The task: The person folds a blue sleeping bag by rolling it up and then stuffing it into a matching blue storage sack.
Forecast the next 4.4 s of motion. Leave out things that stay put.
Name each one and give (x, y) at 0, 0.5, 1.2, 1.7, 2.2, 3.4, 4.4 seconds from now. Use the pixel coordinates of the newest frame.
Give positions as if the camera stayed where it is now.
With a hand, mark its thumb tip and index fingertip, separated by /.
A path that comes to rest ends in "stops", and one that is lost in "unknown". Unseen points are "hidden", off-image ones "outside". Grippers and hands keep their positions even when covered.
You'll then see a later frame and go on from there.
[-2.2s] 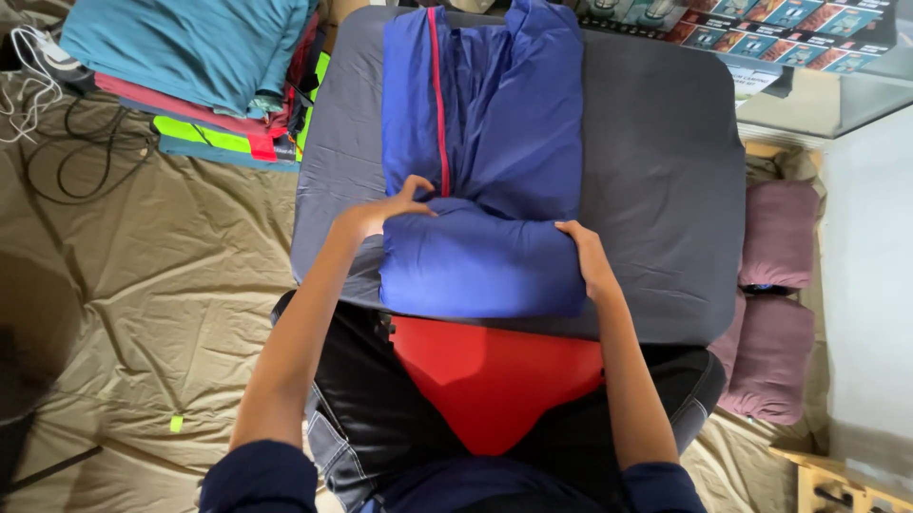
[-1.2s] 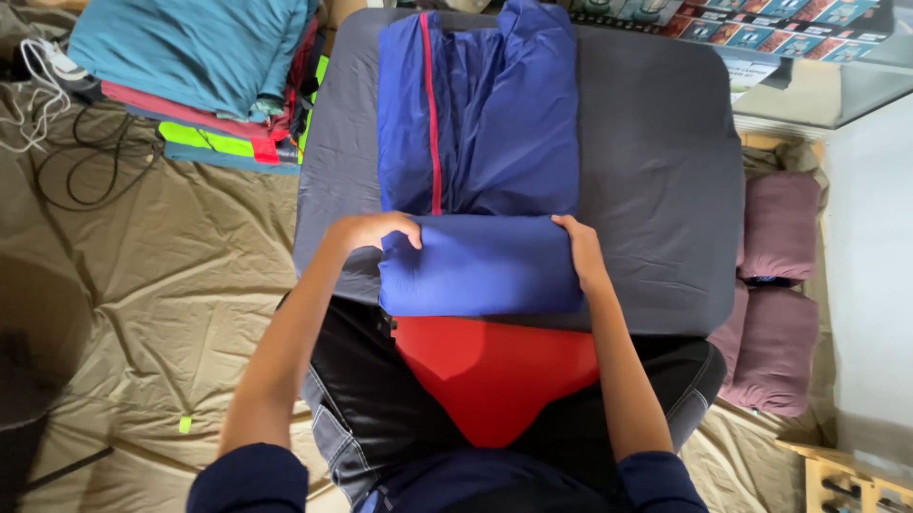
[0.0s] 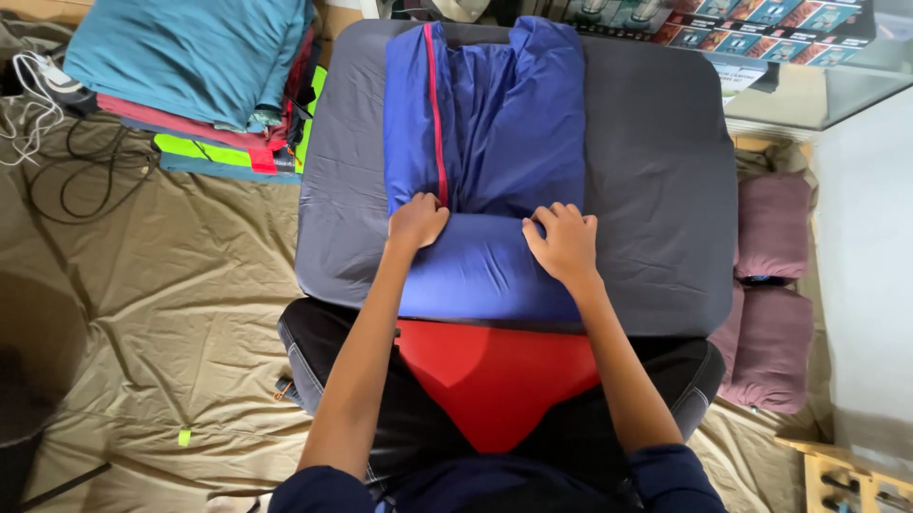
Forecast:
blue sleeping bag: (486, 197) (494, 195) (507, 204) stops
left hand: (443, 210)/(437, 209) (451, 205)/(461, 207) (489, 212)/(470, 234) (482, 212)/(458, 222) (471, 199)/(465, 180) (497, 189)/(498, 191) (492, 196)/(493, 202)
right hand: (525, 222)/(538, 225) (491, 261)/(507, 216) (485, 249)/(502, 257) (505, 199)/(514, 213) (523, 131)/(560, 134) (502, 131)/(509, 96) (521, 281)/(504, 215)

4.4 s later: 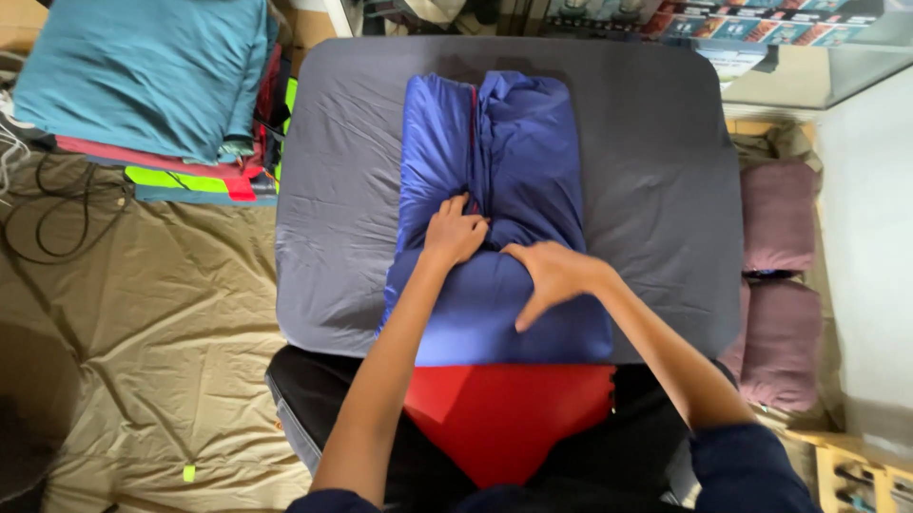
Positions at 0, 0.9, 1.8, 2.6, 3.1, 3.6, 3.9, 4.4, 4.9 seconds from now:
blue sleeping bag: (494, 239) (506, 277) (507, 282) (510, 280) (507, 269) (509, 269) (506, 269) (502, 277) (515, 289)
left hand: (483, 224)/(485, 228) (500, 285)/(478, 257) (501, 260)/(483, 262) (499, 261)/(479, 243) (480, 231)/(481, 212) (486, 223)/(488, 210) (489, 227)/(508, 223) (502, 234)/(497, 232) (527, 246)/(513, 251)
right hand: (519, 334)/(497, 256) (528, 319)/(509, 258) (547, 319)/(519, 273) (540, 307)/(520, 272) (531, 189)/(538, 161) (510, 210)/(496, 203) (528, 201)/(508, 195) (523, 337)/(507, 252) (531, 292)/(519, 271)

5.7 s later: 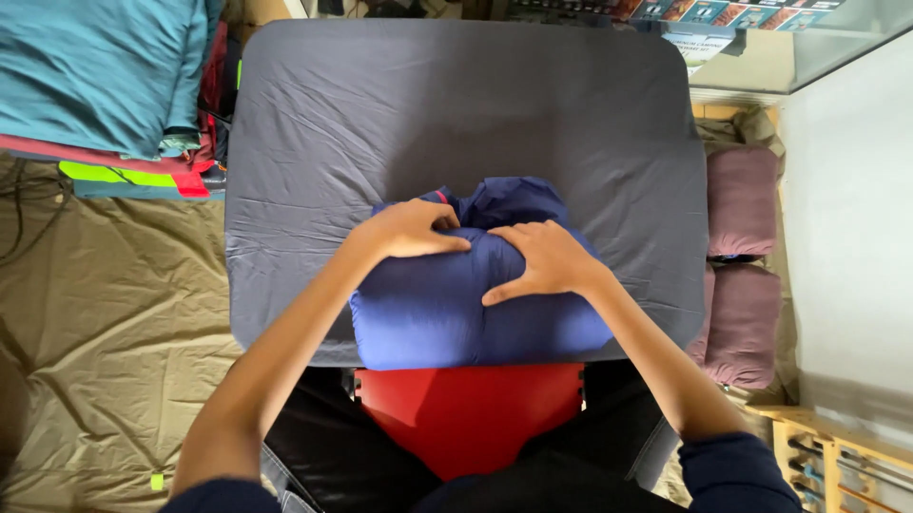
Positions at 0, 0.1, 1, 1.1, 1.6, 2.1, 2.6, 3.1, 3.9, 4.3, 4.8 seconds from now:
blue sleeping bag: (479, 285) (482, 285) (480, 280) (484, 299) (487, 324) (487, 347) (489, 366) (487, 355) (494, 315) (494, 323) (495, 329)
left hand: (473, 259)/(457, 235) (471, 311)/(454, 235) (453, 280)/(432, 236) (456, 291)/(437, 255) (456, 323)/(424, 256) (448, 331)/(419, 293) (458, 361)/(424, 311) (441, 379)/(434, 280) (428, 346)/(460, 299) (426, 349)/(458, 312) (424, 351)/(449, 314)
right hand: (485, 305)/(490, 236) (484, 296)/(489, 236) (484, 193)/(514, 221) (484, 211)/(514, 236) (498, 264)/(515, 241) (493, 300)/(515, 283) (503, 323)/(523, 297) (520, 356)/(557, 301) (505, 370)/(538, 339) (554, 364)/(555, 310) (527, 381)/(553, 341)

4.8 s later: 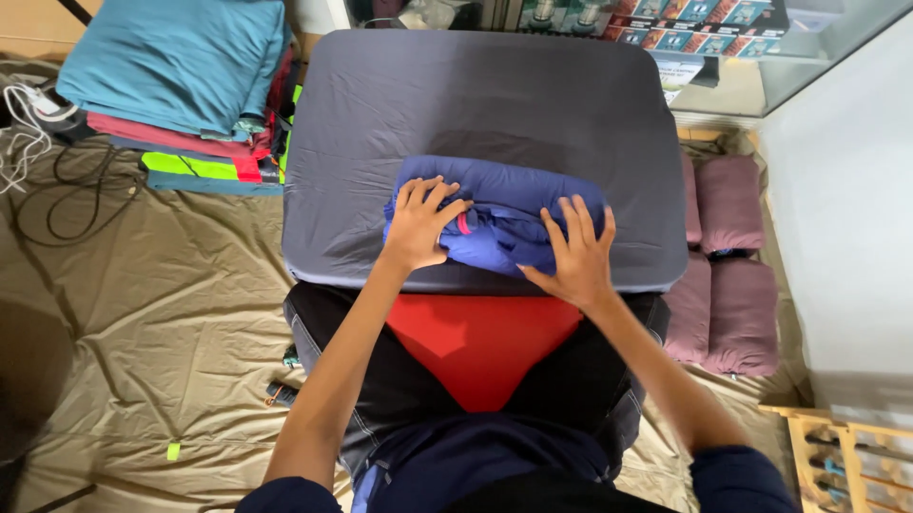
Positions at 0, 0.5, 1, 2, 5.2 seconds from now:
left hand: (440, 251)/(461, 208) (442, 251)/(461, 209) (438, 251)/(458, 185) (442, 259)/(421, 202) (254, 281)/(248, 285)
right hand: (524, 257)/(543, 212) (510, 217)/(504, 200) (480, 257)/(483, 202) (471, 245)/(465, 198) (554, 231)/(538, 212)

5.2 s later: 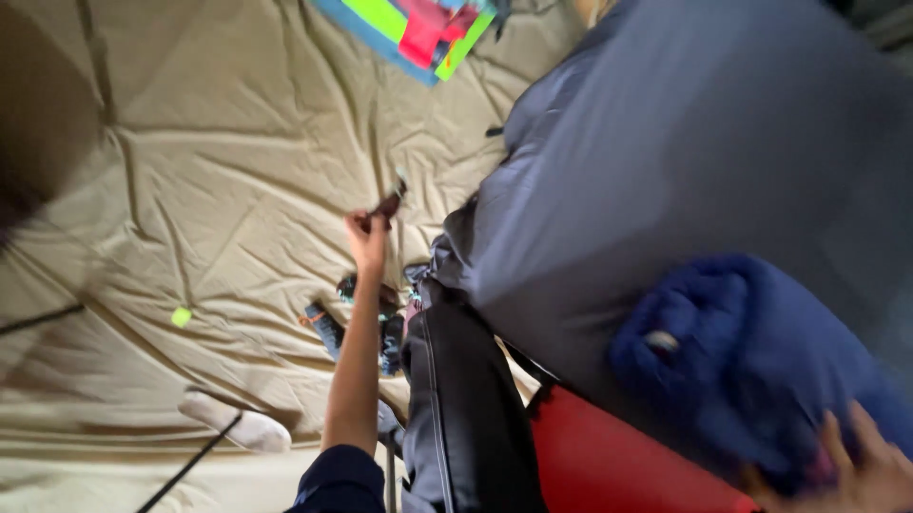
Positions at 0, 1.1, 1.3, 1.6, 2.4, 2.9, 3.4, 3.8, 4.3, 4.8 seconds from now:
blue sleeping bag: (763, 378) (867, 485) (876, 498) (875, 499) (881, 502) (877, 498) (885, 501) (873, 499) (867, 493) (873, 503)
maroon drawstring storage sack: (385, 207) (883, 422) (891, 437) (865, 418) (896, 468) (795, 492) outside outside outside (894, 430)
left hand: (377, 215)/(366, 213) (871, 435)/(855, 418) (855, 441)/(880, 447) (840, 430)/(829, 429) (907, 473)/outside (866, 455)/(851, 472) outside (862, 424)/(866, 426) (849, 416)/(866, 405) (828, 391)/(862, 404)
right hand: (828, 453)/(825, 417) (757, 467)/(869, 453) (768, 472)/(884, 469) (765, 475)/(881, 472) (770, 478)/(883, 475) (768, 476)/(883, 472) (771, 477)/(885, 474) (764, 473)/(865, 469) (756, 470)/(869, 471) (765, 474)/(880, 491)

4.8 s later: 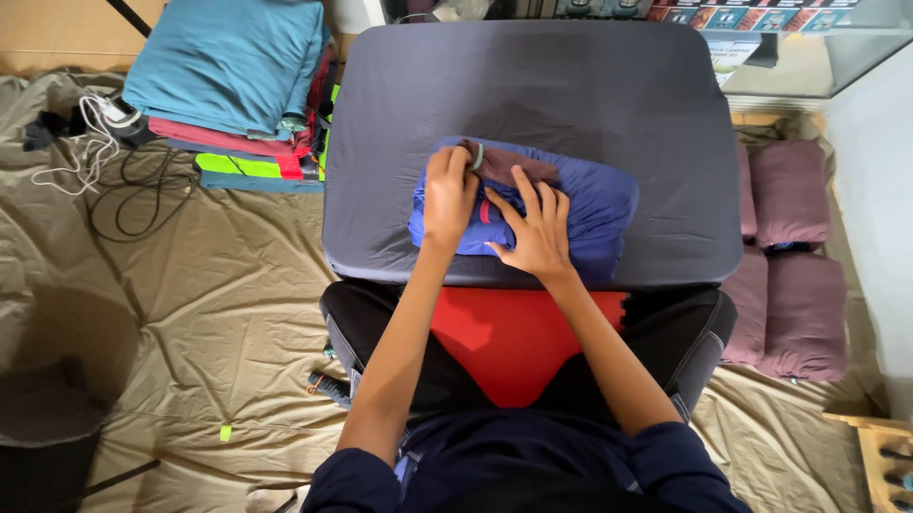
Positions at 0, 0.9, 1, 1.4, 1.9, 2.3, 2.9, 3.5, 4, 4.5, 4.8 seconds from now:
maroon drawstring storage sack: (509, 167) (506, 165) (506, 165) (507, 162) (505, 164) (505, 165) (503, 164) (510, 160) (530, 164) (497, 147) (427, 106)
left hand: (467, 171)/(471, 163) (466, 167)/(468, 159) (465, 165)/(475, 147) (461, 158)/(450, 168) (459, 192)/(464, 194) (431, 195)/(407, 173) (459, 196)/(471, 188) (481, 165)/(474, 165) (504, 172)/(498, 174) (456, 135)/(457, 130) (356, 65)/(349, 52)

